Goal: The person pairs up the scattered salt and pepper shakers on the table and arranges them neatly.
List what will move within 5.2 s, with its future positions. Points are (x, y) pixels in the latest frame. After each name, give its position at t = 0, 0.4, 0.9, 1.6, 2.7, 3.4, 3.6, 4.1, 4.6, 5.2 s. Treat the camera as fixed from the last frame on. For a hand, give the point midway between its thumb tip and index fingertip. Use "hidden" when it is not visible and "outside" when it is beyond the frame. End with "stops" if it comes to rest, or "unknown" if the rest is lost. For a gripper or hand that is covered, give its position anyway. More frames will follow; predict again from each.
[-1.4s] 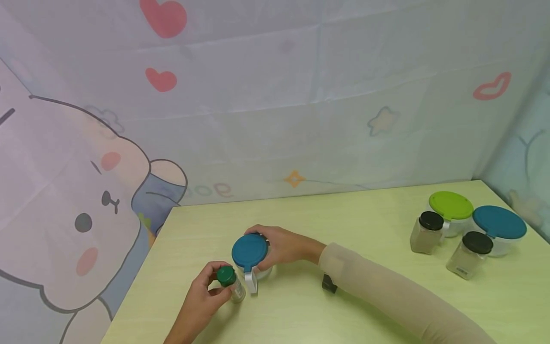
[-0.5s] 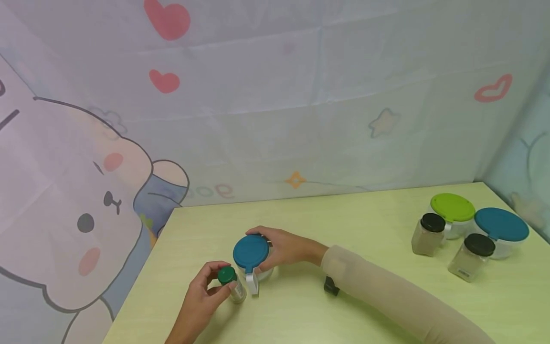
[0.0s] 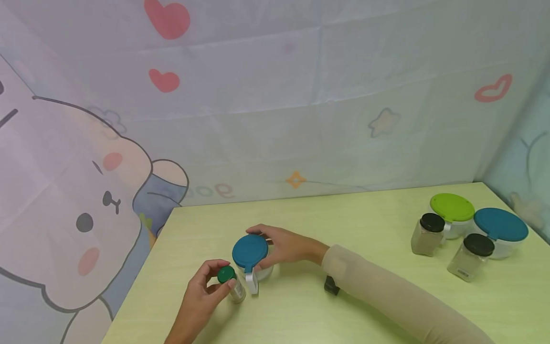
left hand: (234, 264) (234, 263) (235, 260) (237, 256) (240, 247) (242, 242) (244, 240) (255, 236) (264, 233) (274, 231)
right hand: (250, 244) (251, 244) (253, 243) (256, 240) (268, 235) (280, 231) (284, 231) (296, 226) (309, 225) (328, 223)

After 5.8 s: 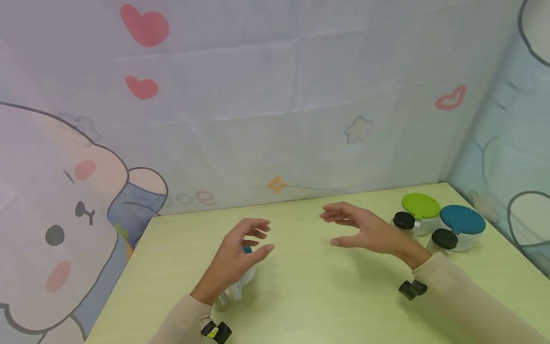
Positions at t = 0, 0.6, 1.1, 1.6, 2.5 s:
left hand: (270, 230) (283, 228) (293, 228) (299, 229) (313, 232)
right hand: (323, 221) (336, 220) (351, 220) (365, 217) (383, 210)

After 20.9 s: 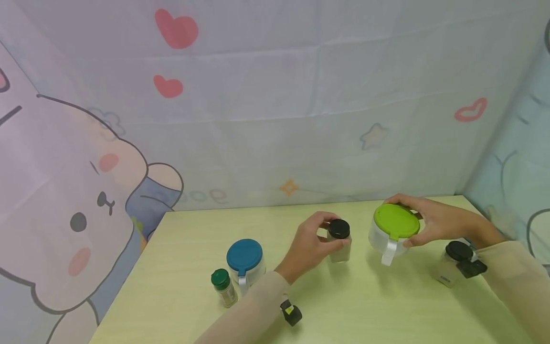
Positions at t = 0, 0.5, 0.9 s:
black-capped glass shaker: (339, 240) (331, 241) (324, 242)
white seasoning pot with lime-green lid: (394, 229) (387, 231) (380, 233)
left hand: (338, 228) (331, 229) (324, 231)
right hand: (383, 221) (377, 223) (370, 226)

